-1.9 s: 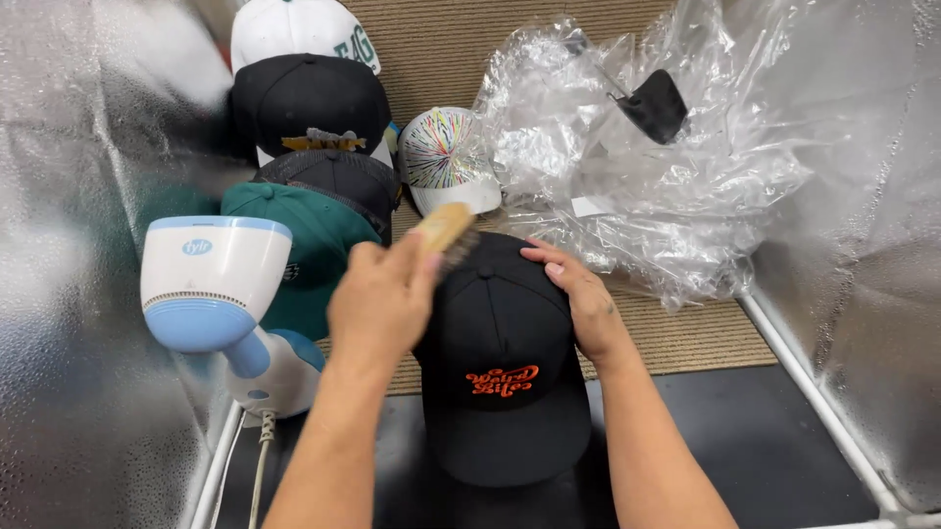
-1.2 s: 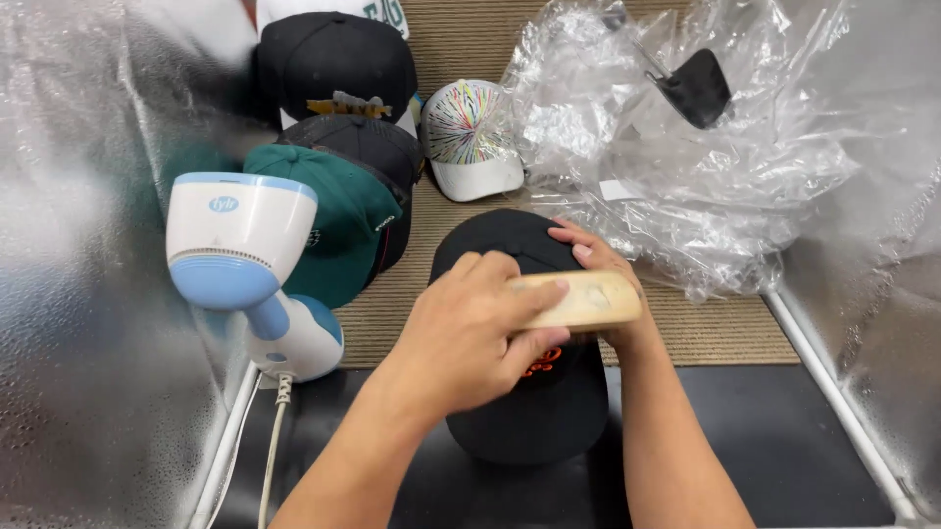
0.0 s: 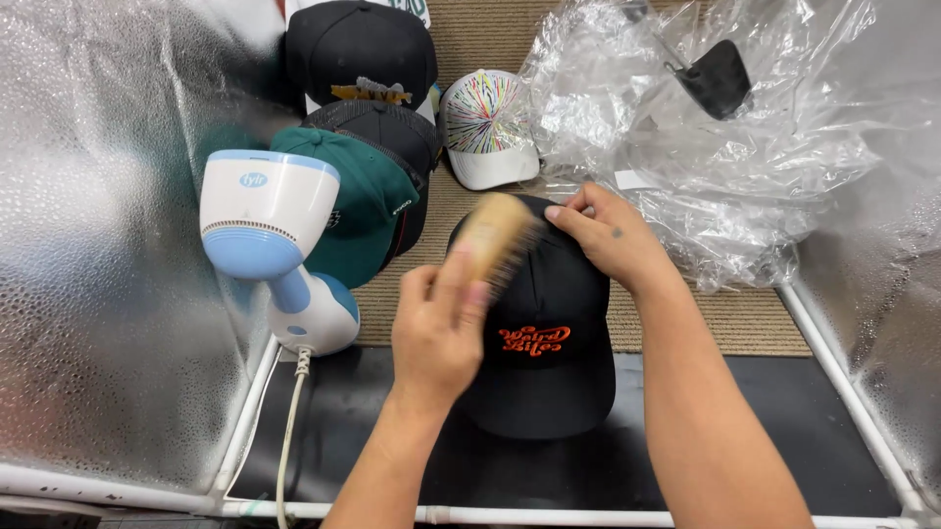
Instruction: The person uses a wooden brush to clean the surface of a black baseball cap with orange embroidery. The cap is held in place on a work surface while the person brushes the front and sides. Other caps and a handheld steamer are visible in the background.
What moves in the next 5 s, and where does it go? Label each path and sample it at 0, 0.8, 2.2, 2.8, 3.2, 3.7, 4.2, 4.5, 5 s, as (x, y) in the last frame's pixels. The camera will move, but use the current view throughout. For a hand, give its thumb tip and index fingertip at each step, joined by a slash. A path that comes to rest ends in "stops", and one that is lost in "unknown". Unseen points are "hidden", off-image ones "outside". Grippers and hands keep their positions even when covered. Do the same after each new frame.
wooden bristle brush: (488, 245) (425, 299) (463, 266) (418, 256) (521, 206) (525, 181) (474, 233) (432, 248) (534, 176)
left hand: (477, 288)/(468, 250) (434, 325)/(394, 287) (462, 308)/(423, 254) (421, 272)/(395, 255) (516, 240)/(492, 188) (579, 306)/(568, 275) stops
right hand: (552, 217)/(564, 223) (521, 197)/(503, 196) (515, 198)/(501, 194) (521, 186)/(504, 186) (535, 231)/(532, 168) (534, 176)/(525, 173) (479, 220)/(467, 214) (440, 251)/(425, 236) (543, 166)/(554, 189)

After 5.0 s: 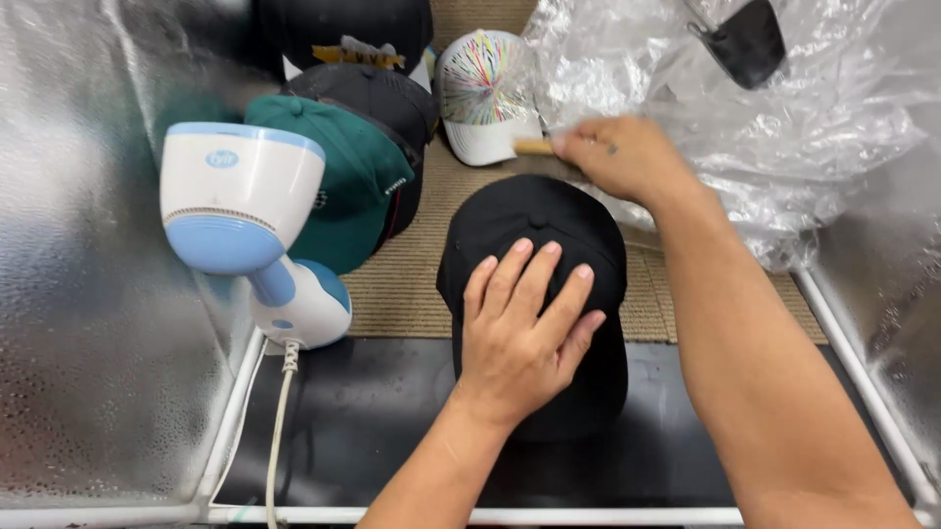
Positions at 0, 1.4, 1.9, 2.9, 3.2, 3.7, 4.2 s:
wooden bristle brush: (547, 153) (583, 177) (603, 220) (585, 256) (655, 313) (653, 272) (571, 237)
left hand: (598, 310)/(586, 273) (602, 323)/(586, 275) (508, 190)/(504, 170) (495, 193)/(502, 176) stops
right hand: (558, 142)/(569, 168) (596, 170)/(595, 169) (631, 231)/(622, 199) (618, 287)/(617, 234) (676, 314)/(662, 294) (676, 295)/(678, 251) (592, 263)/(590, 218)

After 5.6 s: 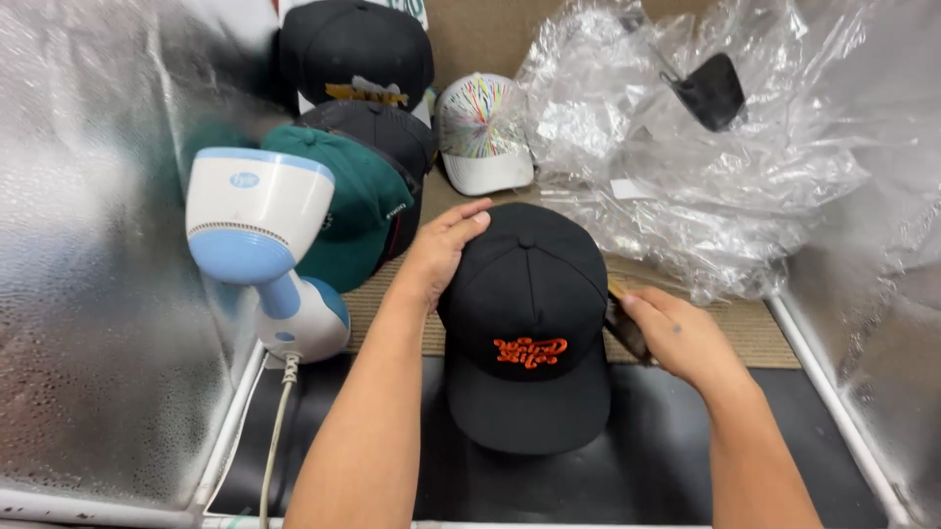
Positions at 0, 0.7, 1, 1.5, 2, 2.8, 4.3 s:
wooden bristle brush: (625, 316) (625, 328) (562, 237) (631, 249) (587, 185) (448, 230) (540, 237)
left hand: (493, 217)/(495, 201) (492, 218)/(495, 199) (496, 219)/(496, 203) (492, 216)/(494, 202) (489, 218)/(469, 194) (472, 227)/(469, 226) (530, 270)/(533, 236)
right hand: (627, 292)/(620, 296) (627, 299)/(618, 319) (580, 234)/(577, 213) (634, 249)/(639, 246) (591, 187)/(609, 184) (543, 310)/(555, 274) (549, 309)/(559, 275)

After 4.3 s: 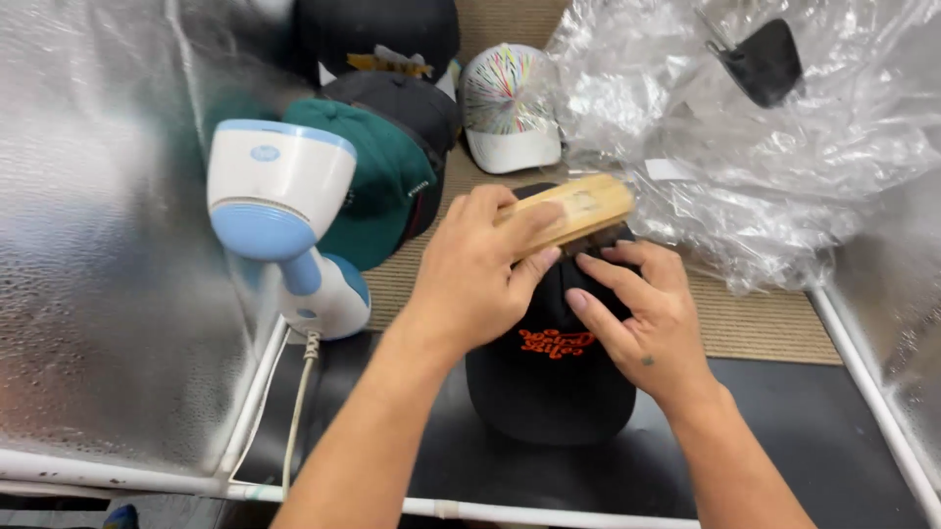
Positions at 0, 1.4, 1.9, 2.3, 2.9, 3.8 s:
wooden bristle brush: (566, 216) (513, 350) (442, 353) (420, 336) (469, 340) (426, 263)
left hand: (554, 250)/(558, 214) (490, 401)/(472, 329) (385, 383)/(429, 320) (382, 362)/(413, 311) (421, 339)/(455, 314) (439, 282)/(407, 255)
right hand: (572, 292)/(584, 257) (522, 196)/(517, 191) (523, 195)/(516, 191) (520, 199)/(515, 194) (522, 197)/(515, 193) (539, 175)/(534, 164)

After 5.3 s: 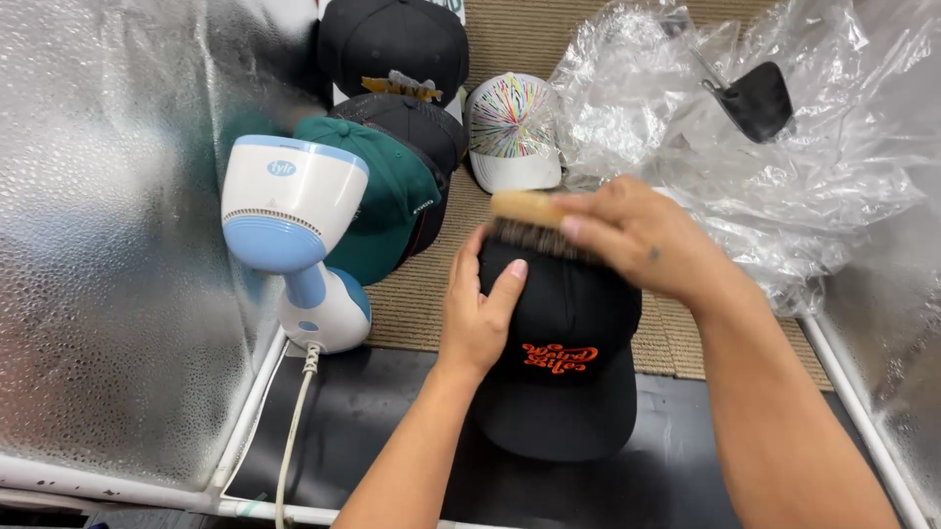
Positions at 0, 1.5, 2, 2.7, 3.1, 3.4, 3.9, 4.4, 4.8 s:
wooden bristle brush: (547, 223) (561, 277) (651, 317) (640, 296) (566, 255) (635, 303) (664, 297) (681, 330) (577, 407)
left hand: (521, 265)/(480, 227) (502, 236)/(485, 208) (489, 245)/(492, 220) (489, 242)/(489, 216) (487, 241)/(489, 215) (490, 235)/(493, 211) (518, 212)/(513, 215) stops
right hand: (569, 226)/(555, 199) (639, 311)/(646, 271) (671, 344)/(681, 296) (655, 295)/(651, 274) (585, 286)/(585, 243) (624, 277)/(619, 276) (669, 328)/(682, 290) (676, 369)/(697, 336) (609, 451)/(590, 416)

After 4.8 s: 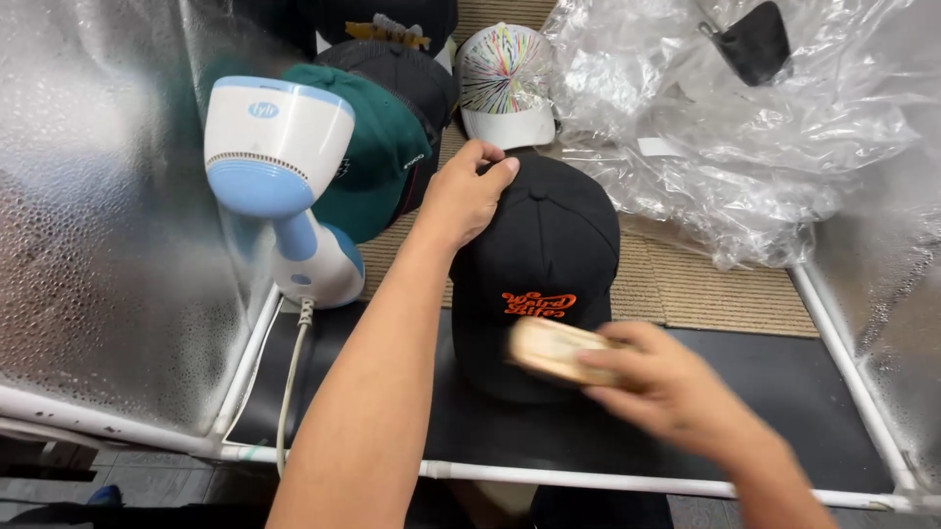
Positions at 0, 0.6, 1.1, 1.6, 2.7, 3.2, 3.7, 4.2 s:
wooden bristle brush: (570, 354) (540, 362) (505, 351) (657, 329) (679, 342) (497, 385) (553, 364) (659, 295)
right hand: (601, 395)/(583, 362) (573, 409)/(558, 379) (518, 397)/(512, 364) (684, 369)/(670, 341) (705, 388)/(694, 363) (521, 414)/(514, 394) (587, 381)/(575, 363) (675, 345)/(687, 310)

